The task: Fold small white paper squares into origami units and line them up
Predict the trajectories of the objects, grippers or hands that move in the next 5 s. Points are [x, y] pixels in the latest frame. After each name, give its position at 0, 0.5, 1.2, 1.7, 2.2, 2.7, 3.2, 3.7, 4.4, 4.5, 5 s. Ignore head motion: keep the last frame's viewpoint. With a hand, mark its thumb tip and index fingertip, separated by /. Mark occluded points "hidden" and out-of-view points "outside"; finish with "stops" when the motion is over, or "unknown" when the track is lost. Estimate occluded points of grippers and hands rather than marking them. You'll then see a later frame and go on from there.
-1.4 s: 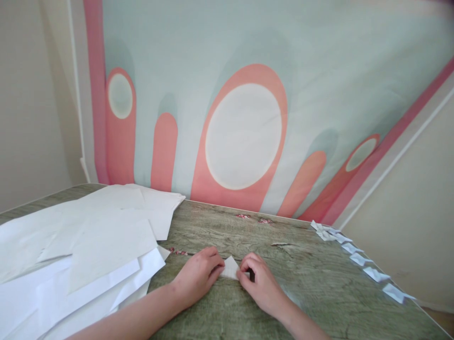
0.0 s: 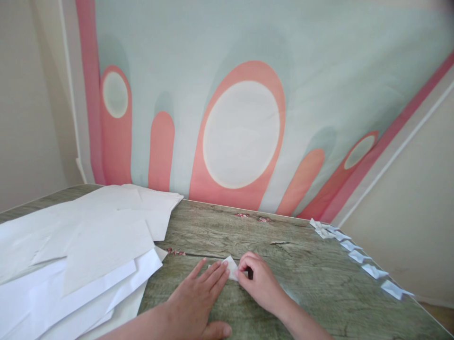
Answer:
right hand: [242, 273]/[244, 278] [243, 273]/[237, 266] [230, 281]/[227, 277] [240, 280]/[235, 274] [253, 277]/[245, 276] [241, 280]/[232, 271] [240, 279]/[232, 271] [243, 280]/[236, 271] [251, 276]/[244, 277] [253, 274]/[244, 273] [243, 273]/[236, 266]

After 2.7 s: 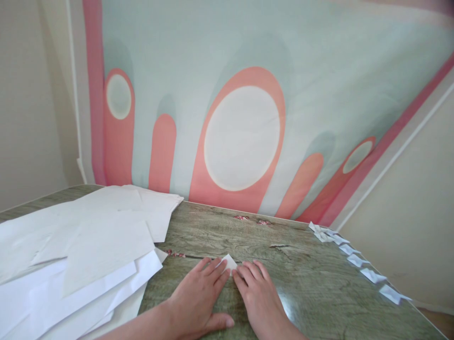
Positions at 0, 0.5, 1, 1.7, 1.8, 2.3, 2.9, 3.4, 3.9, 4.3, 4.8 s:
left hand: [238, 327]/[235, 274] [235, 317]/[227, 273] [225, 298]/[215, 274] [215, 279]/[209, 278] [215, 277]/[210, 276] [218, 280]/[229, 262] [218, 278]/[224, 258] [216, 273]/[223, 260] [220, 266]/[219, 269] [221, 266]/[220, 270] [218, 268]/[226, 270]
right hand: [240, 283]/[232, 273] [239, 282]/[232, 273] [242, 282]/[235, 274] [250, 279]/[244, 280] [252, 277]/[244, 276] [242, 276]/[236, 268] [241, 276]/[233, 269] [243, 274]/[234, 264] [250, 270]/[245, 270] [249, 269]/[243, 264] [248, 269]/[241, 266]

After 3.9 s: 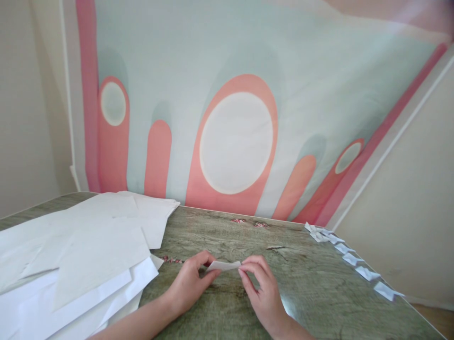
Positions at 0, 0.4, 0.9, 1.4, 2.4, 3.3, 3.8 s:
folded white paper triangle: [224, 266] [225, 266] [226, 269] [228, 272] [221, 281] [224, 282] [222, 286]
left hand: [216, 270]/[216, 274] [217, 271]/[217, 275] [214, 273]/[223, 275] [215, 278]/[231, 278] [224, 283]/[225, 287] [223, 280]/[227, 287] [224, 284]/[227, 292]
right hand: [246, 273]/[241, 274] [246, 272]/[239, 268] [244, 273]/[237, 270] [244, 274]/[239, 268] [234, 284]/[231, 288] [238, 285]/[227, 283] [240, 285]/[231, 283]

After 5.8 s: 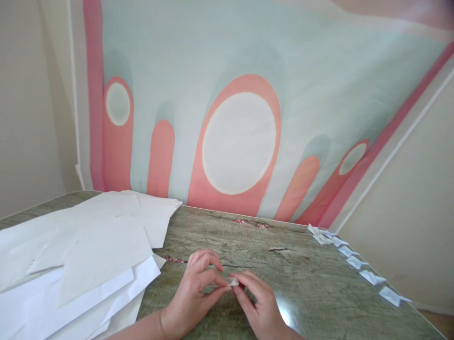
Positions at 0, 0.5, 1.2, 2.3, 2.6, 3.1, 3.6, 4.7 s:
folded white paper triangle: [232, 283] [231, 284] [230, 286] [225, 312] [224, 314] [223, 322] [220, 300] [233, 283]
left hand: [227, 283]/[226, 288] [226, 285]/[227, 290] [226, 286]/[230, 291] [237, 286]/[236, 291] [232, 275]/[231, 297] [237, 289]/[232, 300] [219, 264]/[218, 276] [227, 269]/[221, 275]
right hand: [238, 288]/[232, 279] [241, 288]/[234, 287] [239, 290]/[232, 292] [239, 291]/[238, 301] [236, 291]/[240, 305] [234, 298]/[240, 311] [227, 302]/[230, 311] [238, 275]/[240, 286]

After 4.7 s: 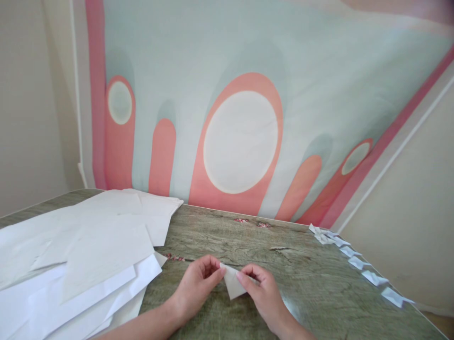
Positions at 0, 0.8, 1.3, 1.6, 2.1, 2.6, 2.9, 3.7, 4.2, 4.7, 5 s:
folded white paper triangle: [234, 281] [236, 272] [232, 284] [230, 275] [231, 282] [231, 284] [231, 284] [234, 276] [239, 267] [239, 261] [239, 261]
left hand: [228, 268]/[222, 273] [227, 272]/[223, 269] [230, 283]/[229, 288] [227, 276]/[225, 279] [227, 284]/[228, 289] [228, 288]/[228, 294] [226, 289]/[228, 294] [229, 287]/[227, 285] [233, 284]/[230, 279] [232, 279]/[230, 276] [233, 279]/[230, 279]
right hand: [239, 274]/[241, 284] [245, 266]/[242, 272] [237, 279]/[239, 289] [245, 275]/[243, 276] [244, 289]/[241, 290] [242, 290]/[239, 290] [240, 291]/[237, 290] [243, 285]/[238, 287] [245, 283]/[234, 281] [242, 285]/[232, 279] [241, 285]/[233, 284]

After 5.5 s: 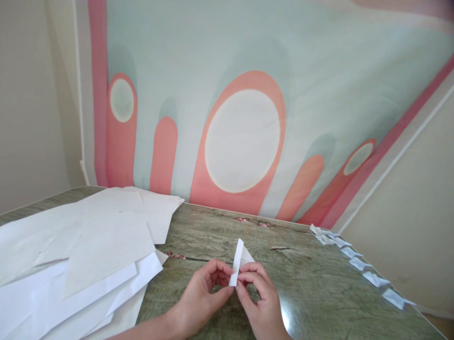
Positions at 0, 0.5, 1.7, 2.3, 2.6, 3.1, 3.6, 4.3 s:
folded white paper triangle: [240, 259] [241, 259] [239, 270] [241, 272] [241, 272] [234, 270] [235, 269] [237, 268]
left hand: [235, 291]/[233, 278] [229, 289]/[232, 284] [222, 263]/[219, 261] [226, 265]/[222, 260] [229, 266]/[227, 277] [222, 259]/[218, 273] [223, 258]/[218, 270] [228, 263]/[226, 268]
right hand: [242, 282]/[237, 284] [240, 284]/[237, 287] [263, 257]/[249, 255] [235, 278]/[240, 264] [236, 277]/[240, 263] [253, 266]/[245, 263] [255, 267]/[249, 253] [257, 259]/[249, 254]

